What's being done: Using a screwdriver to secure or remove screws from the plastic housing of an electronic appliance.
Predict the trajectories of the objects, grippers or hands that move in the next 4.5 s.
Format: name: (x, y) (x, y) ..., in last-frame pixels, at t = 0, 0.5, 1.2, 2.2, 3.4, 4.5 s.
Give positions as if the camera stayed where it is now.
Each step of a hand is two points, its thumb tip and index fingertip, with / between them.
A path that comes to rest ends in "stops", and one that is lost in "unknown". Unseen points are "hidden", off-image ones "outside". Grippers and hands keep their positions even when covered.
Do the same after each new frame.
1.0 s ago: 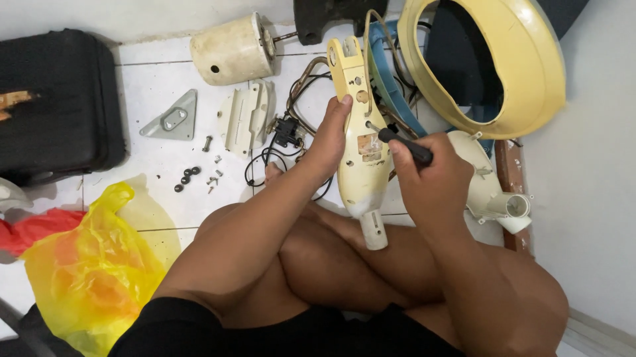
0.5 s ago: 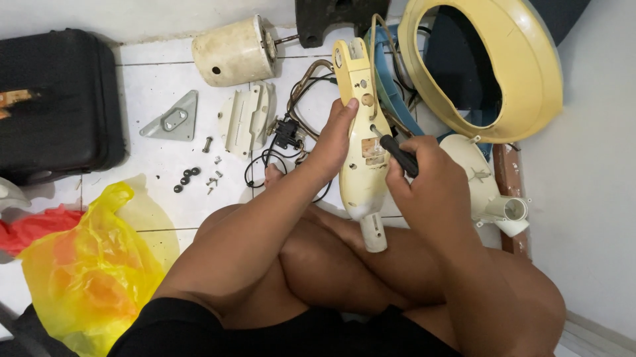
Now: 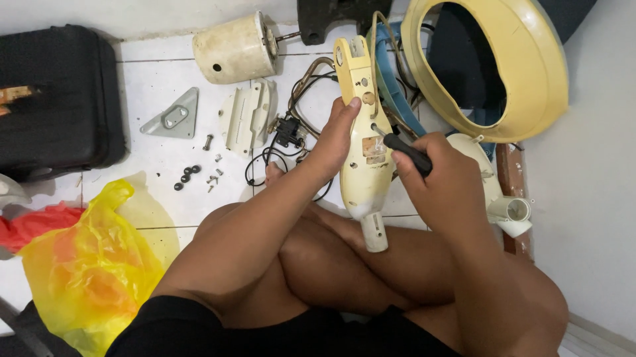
cream-yellow plastic fan neck housing: (364, 146) (367, 152) (367, 151) (368, 136) (414, 113) (414, 117)
black-handled screwdriver: (401, 149) (410, 151) (439, 151) hidden hidden hidden
left hand: (357, 98)/(361, 100) (352, 96)/(364, 104) (348, 99)/(360, 105) (332, 102)/(367, 111) (364, 108)/(380, 113) (376, 123)/(381, 120)
right hand: (398, 152)/(413, 156) (406, 156)/(422, 143) (451, 153)/(452, 151) (360, 188)/(385, 143) (458, 145)/(420, 134) (459, 150)/(422, 141)

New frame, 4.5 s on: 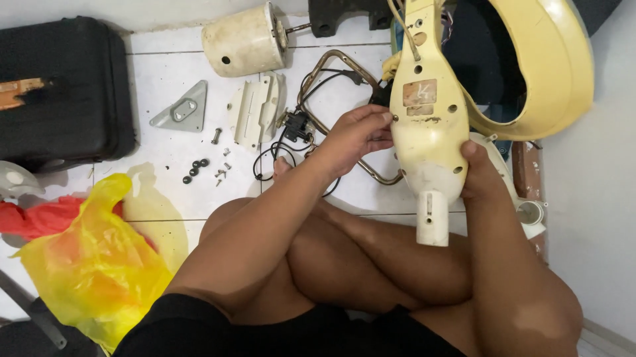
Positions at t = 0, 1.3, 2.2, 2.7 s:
cream-yellow plastic fan neck housing: (428, 111) (371, 117) (390, 122) (382, 124)
black-handled screwdriver: hidden hidden (481, 152) (431, 139)
left hand: (389, 116)/(394, 114) (349, 94)/(378, 113) (378, 104)/(378, 127) (375, 105)/(375, 122)
right hand: (473, 146)/(435, 137) (366, 179)/(395, 129) (494, 138)/(491, 122) (466, 132)/(457, 131)

